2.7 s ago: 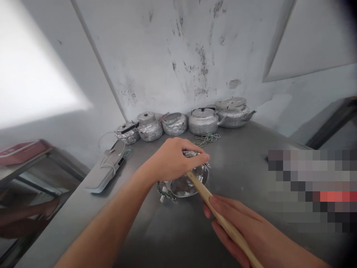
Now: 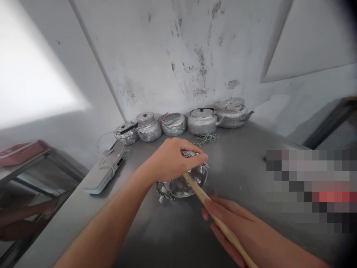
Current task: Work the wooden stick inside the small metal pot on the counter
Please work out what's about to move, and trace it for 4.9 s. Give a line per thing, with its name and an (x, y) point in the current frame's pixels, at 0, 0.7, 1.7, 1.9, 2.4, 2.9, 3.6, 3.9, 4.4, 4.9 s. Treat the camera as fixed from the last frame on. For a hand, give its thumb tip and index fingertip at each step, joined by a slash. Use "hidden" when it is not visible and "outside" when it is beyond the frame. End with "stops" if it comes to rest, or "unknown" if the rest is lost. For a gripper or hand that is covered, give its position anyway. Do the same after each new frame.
wooden stick: (213, 214) (216, 212) (214, 208) (215, 209) (216, 208) (221, 212) (202, 209) (207, 205) (204, 208) (204, 207)
small shiny metal pot: (183, 179) (184, 180) (184, 178) (184, 177) (187, 175) (192, 171) (190, 172) (189, 173) stops
left hand: (208, 156)/(207, 159) (209, 156)/(208, 159) (207, 156)/(205, 146) (202, 150)/(186, 133) (193, 164)/(187, 143) (213, 150)/(203, 134) (209, 156)/(197, 140) (215, 156)/(197, 140) (213, 155)/(199, 142) (213, 155)/(200, 143)
right hand: (209, 201)/(203, 224) (209, 199)/(202, 220) (208, 204)/(215, 227) (212, 211)/(202, 204) (214, 212)/(195, 188) (209, 214)/(208, 216) (191, 198)/(194, 221) (198, 195)/(202, 226) (195, 193)/(196, 223) (196, 195)/(196, 224)

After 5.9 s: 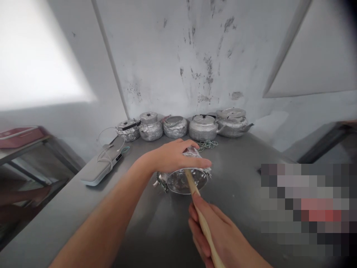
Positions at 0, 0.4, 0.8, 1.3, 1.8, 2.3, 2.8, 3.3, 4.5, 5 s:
wooden stick: (200, 208) (199, 208) (198, 208) (197, 209) (196, 208) (195, 207) (197, 208) (195, 209) (196, 209) (207, 202)
left hand: (209, 163)/(201, 150) (209, 162)/(200, 150) (209, 162)/(201, 150) (210, 162)/(198, 150) (200, 162)/(195, 147) (201, 160)/(195, 149) (204, 159)/(195, 149) (199, 160)/(195, 150) (205, 160)/(196, 149) (207, 159)/(196, 149)

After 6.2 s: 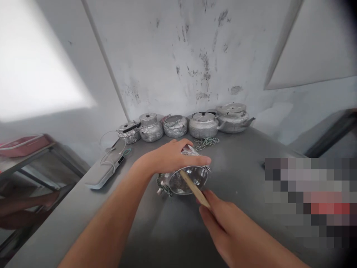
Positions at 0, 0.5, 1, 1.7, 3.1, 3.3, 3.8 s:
right hand: (197, 203)/(194, 208) (195, 206)/(196, 222) (197, 202)/(198, 222) (197, 206)/(201, 230) (199, 204)/(202, 227) stops

